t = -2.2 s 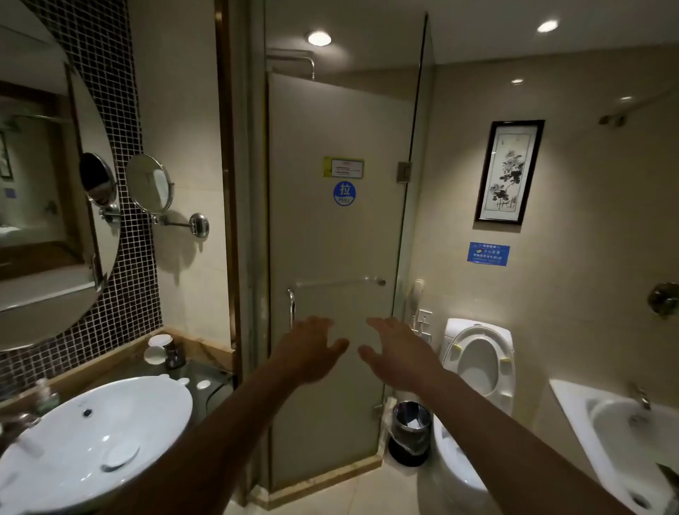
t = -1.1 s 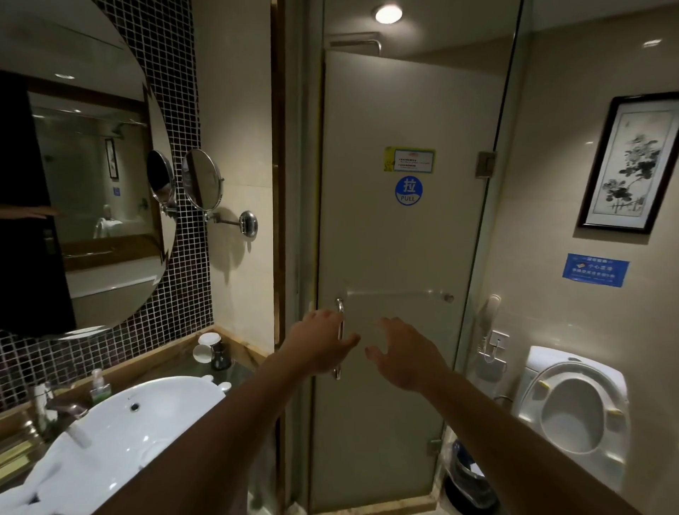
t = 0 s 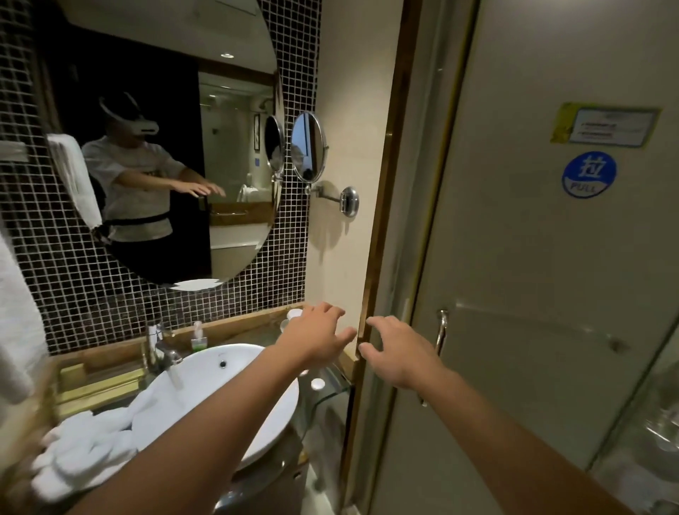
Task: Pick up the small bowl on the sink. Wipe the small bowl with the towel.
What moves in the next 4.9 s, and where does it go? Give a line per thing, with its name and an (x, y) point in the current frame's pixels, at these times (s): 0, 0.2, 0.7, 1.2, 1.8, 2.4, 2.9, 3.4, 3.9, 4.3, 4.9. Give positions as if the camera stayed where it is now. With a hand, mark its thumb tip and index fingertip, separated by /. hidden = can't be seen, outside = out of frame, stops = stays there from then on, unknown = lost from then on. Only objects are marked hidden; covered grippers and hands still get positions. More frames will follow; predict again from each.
small white scalloped bowl: (232, 420) (232, 420) (232, 420) (232, 420) (232, 420) (232, 420) (232, 420) (229, 418) (217, 379) (188, 368) (164, 380)
left hand: (355, 325)/(343, 308) (328, 307)/(318, 292) (286, 287)/(278, 278) (250, 285)/(241, 278) (223, 292)/(217, 287) (223, 328)/(218, 328) (218, 395)/(215, 397) (218, 409)/(220, 410) (208, 378)/(212, 373) (176, 356)/(175, 360) (128, 435)/(109, 420)
right hand: (360, 339)/(366, 313) (336, 320)/(343, 297) (295, 297)/(300, 284) (263, 294)/(265, 280) (243, 301)/(241, 294) (232, 338)/(228, 332) (232, 391)/(229, 392) (232, 399)/(228, 406) (221, 370)/(218, 368) (190, 361)/(188, 357) (167, 372)/(170, 368)

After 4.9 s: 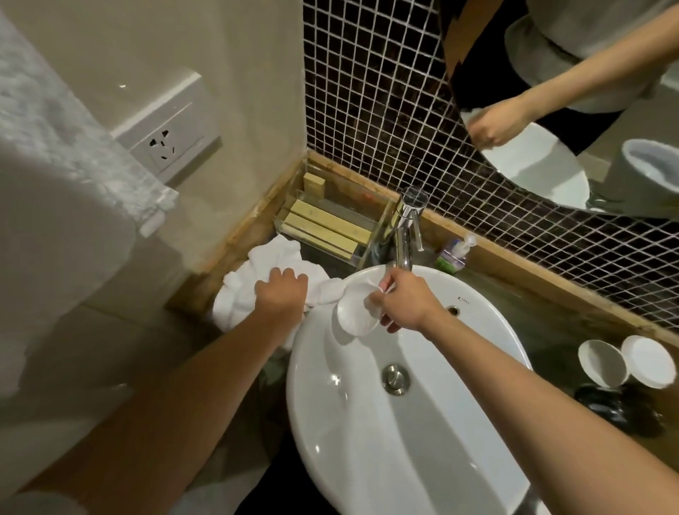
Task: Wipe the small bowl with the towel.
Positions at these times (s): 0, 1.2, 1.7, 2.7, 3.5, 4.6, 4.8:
crumpled white towel: (265, 282) (282, 298) (283, 297) (279, 299) (287, 302) stops
left hand: (300, 315)/(299, 279) (351, 300)/(346, 283) (355, 293)/(354, 287) (341, 283)/(339, 272) (357, 303)/(356, 296) (362, 291)/(362, 286) (363, 299)/(366, 293)
right hand: (373, 294)/(381, 291) (367, 293)/(370, 282) (367, 290)/(365, 283) (373, 309)/(371, 307) (378, 302)/(376, 302) (369, 314)/(365, 284) (375, 315)/(368, 289)

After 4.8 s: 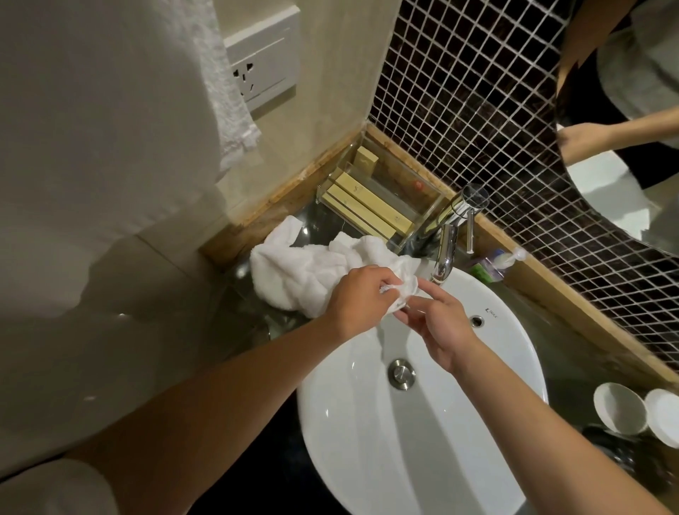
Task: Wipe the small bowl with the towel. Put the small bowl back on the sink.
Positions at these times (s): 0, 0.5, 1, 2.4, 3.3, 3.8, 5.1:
small white scalloped bowl: (401, 299) (410, 301) (406, 304) (394, 290) (453, 317) (547, 361) (560, 358)
crumpled white towel: (320, 272) (323, 270) (320, 273) (295, 257) (316, 249) stops
left hand: (395, 289)/(399, 283) (401, 298)/(412, 282) (389, 297)/(411, 283) (340, 242)/(331, 242) (442, 284)/(453, 282) (542, 323)/(550, 324) (537, 349)/(553, 329)
right hand: (404, 308)/(402, 280) (414, 309)/(411, 282) (420, 313)/(419, 287) (413, 300)/(413, 273) (471, 344)/(480, 317) (565, 393)/(578, 365) (572, 383)/(590, 366)

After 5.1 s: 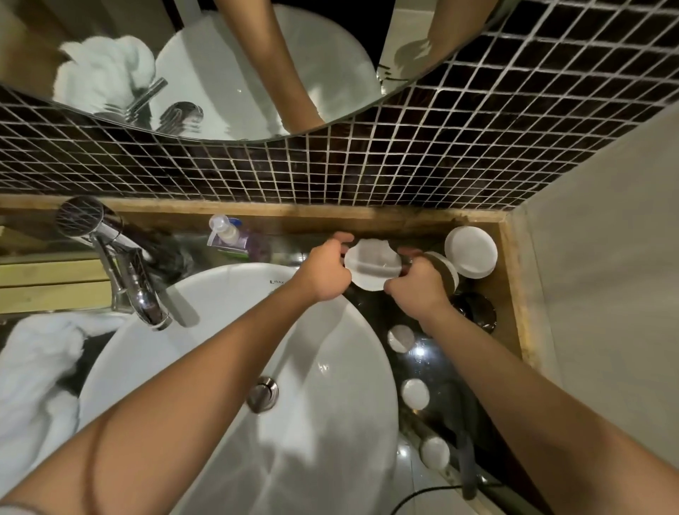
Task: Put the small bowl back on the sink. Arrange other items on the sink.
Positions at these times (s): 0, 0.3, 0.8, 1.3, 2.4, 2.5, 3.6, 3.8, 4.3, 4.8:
small round white cap: (401, 339) (401, 339) (401, 339) (401, 339) (410, 327) (402, 317) (369, 263) stops
small round white cap: (415, 394) (415, 394) (415, 394) (415, 394) (407, 390) (409, 382) (381, 268) (382, 269) (386, 269) (391, 269)
left hand: (342, 278)/(350, 242) (345, 275)/(356, 242) (354, 269)/(354, 242) (397, 321)/(403, 304) (412, 342)/(416, 314) (408, 334)/(410, 305) (368, 269)/(371, 251) (368, 269)/(370, 252) (372, 272)/(373, 254) (406, 337)/(410, 308)
right hand: (390, 283)/(399, 250) (392, 281)/(398, 251) (391, 279)/(402, 247) (411, 337)/(415, 302) (411, 402)/(410, 377) (411, 397)/(411, 369) (381, 273)/(382, 254) (382, 272)/(383, 257) (387, 275)/(387, 255) (418, 355)/(418, 331)

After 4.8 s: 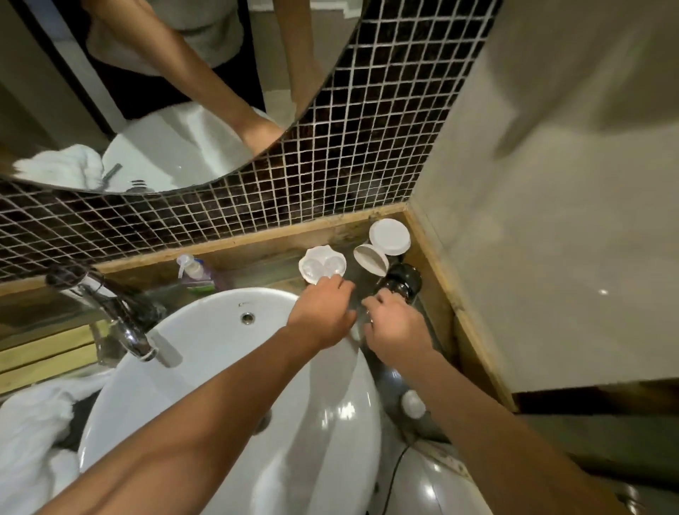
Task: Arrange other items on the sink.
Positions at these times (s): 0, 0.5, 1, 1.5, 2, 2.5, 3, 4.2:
small round white cap: (413, 404) (413, 404) (400, 402) (401, 375) (367, 332) (338, 297) (313, 266) (322, 263)
left hand: (355, 307)/(352, 287) (392, 364)/(390, 344) (397, 394)/(398, 377) (402, 369)/(401, 347) (335, 285)/(332, 267) (310, 271)/(306, 260) (309, 271)/(307, 257) (322, 268)/(309, 255)
right hand: (369, 319)/(365, 303) (389, 387)/(393, 371) (400, 406)/(400, 383) (405, 377)/(401, 362) (351, 284)/(341, 268) (322, 276)/(313, 259) (323, 272)/(316, 264) (330, 273)/(320, 252)

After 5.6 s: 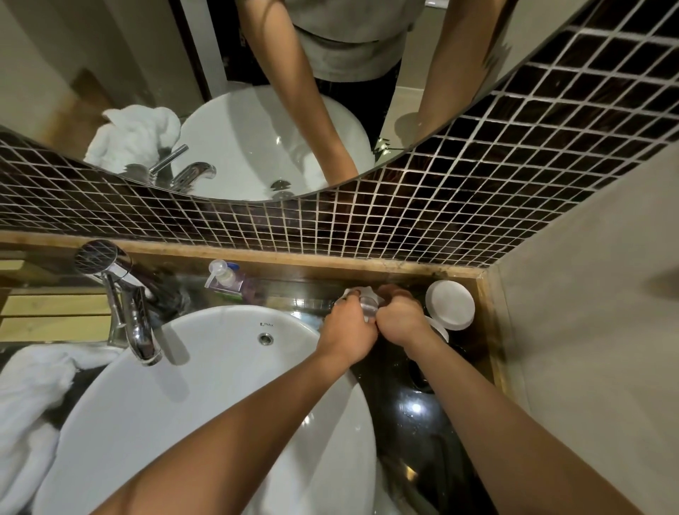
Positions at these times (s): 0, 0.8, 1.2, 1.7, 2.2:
left hand: (372, 320)/(364, 295) (370, 316)/(357, 290) (370, 314)/(358, 292) (356, 310)/(349, 286) (361, 306)/(363, 300)
right hand: (373, 310)/(377, 287) (377, 312)/(378, 287) (376, 309)/(377, 285) (379, 310)/(375, 289) (379, 315)/(373, 307)

